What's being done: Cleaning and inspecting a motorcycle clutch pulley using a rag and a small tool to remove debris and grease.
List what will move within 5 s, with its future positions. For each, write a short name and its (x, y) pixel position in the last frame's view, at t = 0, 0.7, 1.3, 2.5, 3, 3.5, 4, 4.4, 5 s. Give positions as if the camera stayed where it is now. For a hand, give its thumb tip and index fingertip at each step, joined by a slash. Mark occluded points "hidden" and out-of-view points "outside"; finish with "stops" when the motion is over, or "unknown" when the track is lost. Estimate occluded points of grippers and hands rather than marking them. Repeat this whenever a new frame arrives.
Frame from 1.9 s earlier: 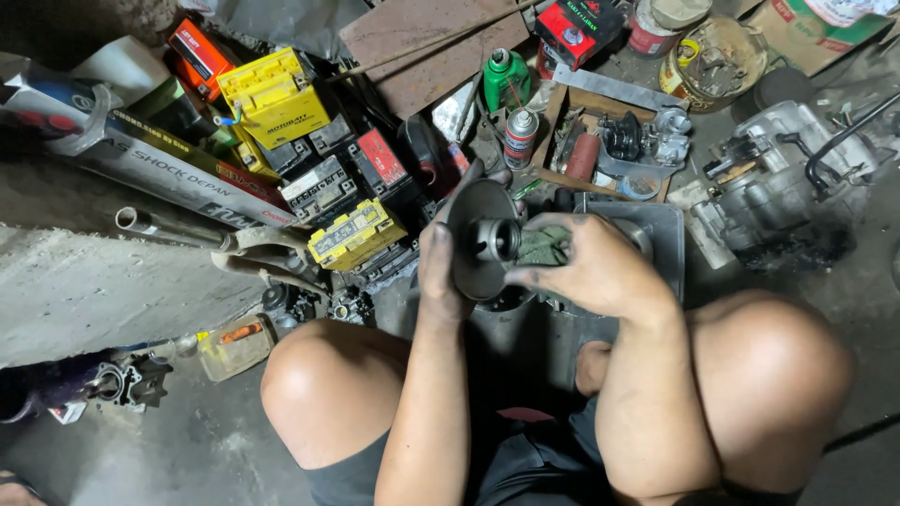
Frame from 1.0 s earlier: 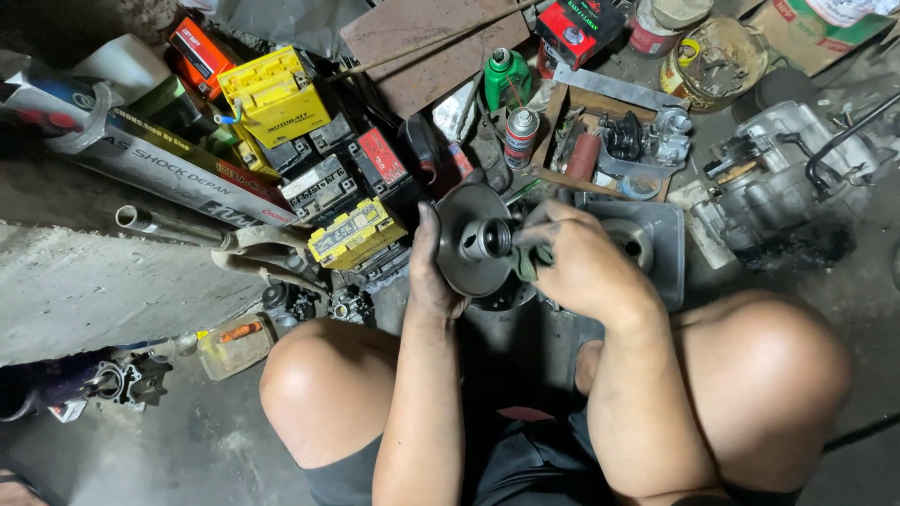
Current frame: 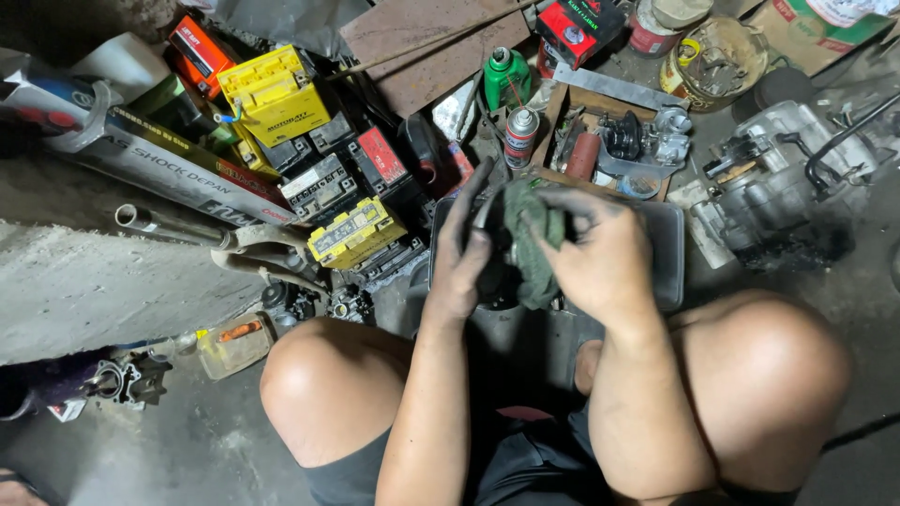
round metal clutch pulley with hub: (495, 232) (493, 231) (590, 182) (636, 197) (555, 222) (527, 235) (473, 224) (489, 210) (503, 242)
green cloth rag: (532, 239) (524, 217) (559, 258) (564, 258) (565, 246) (567, 233) (568, 219) (486, 261) (533, 225)
left hand: (484, 242)/(483, 165) (484, 275)/(471, 160) (555, 236)/(560, 242) (512, 213)/(514, 176) (586, 303)/(485, 159) (544, 322)/(489, 167) (484, 282)/(459, 157) (499, 281)/(492, 186) (513, 295)/(505, 174)
right hand: (533, 225)/(533, 203) (507, 261)/(508, 198) (579, 203)/(594, 168) (628, 225)/(649, 180) (570, 244)/(579, 189) (536, 277)/(531, 209) (578, 234)/(590, 179) (527, 304)/(484, 270) (544, 219)/(535, 190)

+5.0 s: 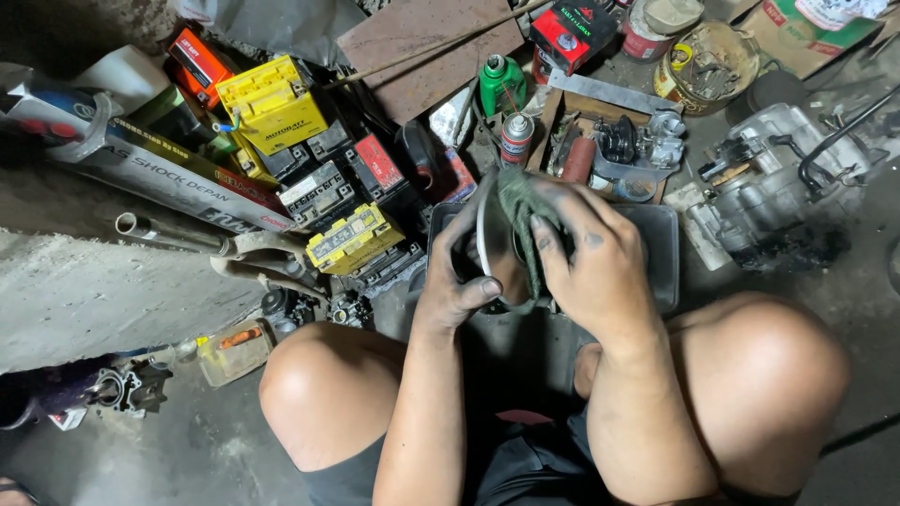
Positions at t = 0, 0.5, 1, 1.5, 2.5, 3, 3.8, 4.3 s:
round metal clutch pulley with hub: (496, 242) (486, 231) (487, 259) (489, 237) (465, 218) (466, 230) (491, 249) (490, 249)
green cloth rag: (526, 225) (530, 231) (493, 230) (525, 217) (506, 244) (517, 242) (536, 245) (534, 256)
left hand: (506, 294)/(498, 175) (493, 281)/(476, 168) (492, 293)/(467, 207) (488, 296)/(488, 205) (483, 263)/(437, 161) (457, 279)/(451, 165) (483, 280)/(476, 212) (486, 276)/(481, 214)
right hand: (536, 219)/(527, 190) (548, 258)/(531, 229) (510, 271)/(480, 240) (543, 245)/(529, 215) (520, 281)/(508, 240) (548, 269)/(521, 242) (563, 266)/(521, 257) (571, 264)/(507, 257)

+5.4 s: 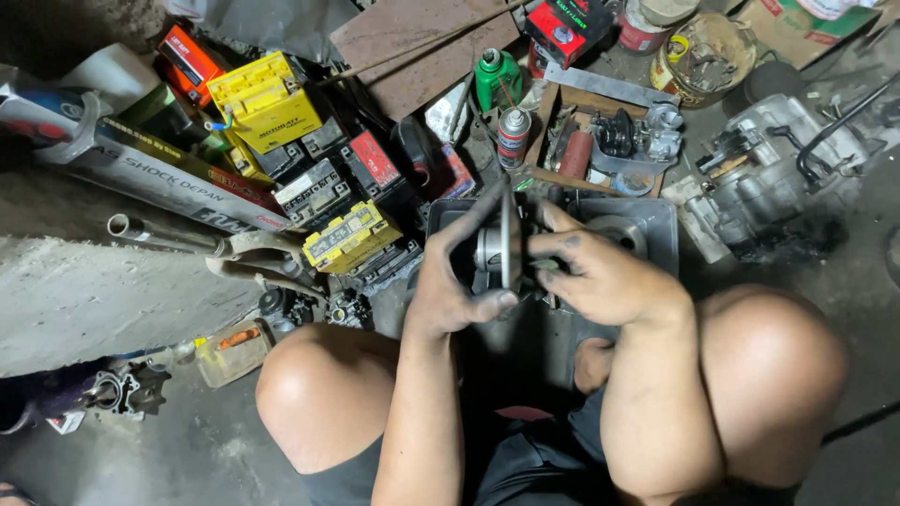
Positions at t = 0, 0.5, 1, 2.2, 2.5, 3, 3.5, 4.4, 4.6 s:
round metal clutch pulley with hub: (503, 245) (498, 240) (486, 235) (492, 225) (491, 227) (490, 218) (510, 217) (484, 235) (484, 230)
green cloth rag: (544, 260) (535, 225) (551, 228) (534, 228) (543, 242) (553, 211) (563, 211) (577, 188) (557, 206)
left hand: (517, 310)/(503, 197) (517, 263)/(493, 197) (463, 244)/(486, 194) (498, 254)/(477, 178) (501, 267)/(479, 172) (478, 240)/(460, 172) (429, 204)/(486, 198) (452, 256)/(492, 196) (465, 251)/(497, 186)
right hand: (550, 275)/(509, 260) (561, 257)/(513, 255) (575, 239)/(554, 184) (549, 256)/(523, 201) (549, 269)/(534, 221) (560, 230)/(558, 194) (565, 211)/(554, 186) (585, 206)/(597, 167) (550, 212)/(561, 175)

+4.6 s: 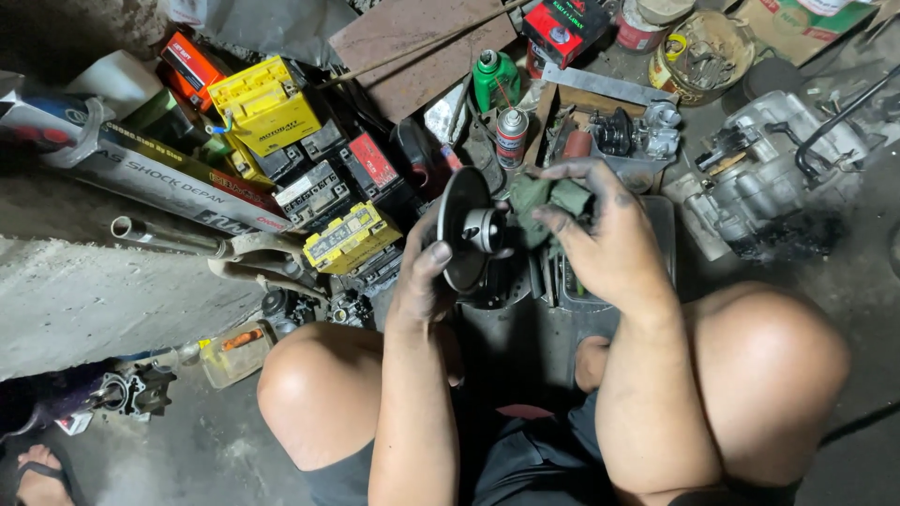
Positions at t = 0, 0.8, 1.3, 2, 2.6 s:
round metal clutch pulley with hub: (471, 231) (458, 221) (458, 223) (456, 222) (453, 215)
green cloth rag: (544, 205) (566, 198) (568, 196) (560, 227) (543, 166)
left hand: (451, 251)/(485, 187) (447, 246)/(448, 174) (447, 251)/(447, 173) (437, 251)/(441, 173) (445, 248)/(442, 179)
right hand: (538, 212)/(548, 175) (596, 188)/(572, 213) (604, 166)/(600, 174) (570, 173)/(601, 184) (581, 205)/(588, 197)

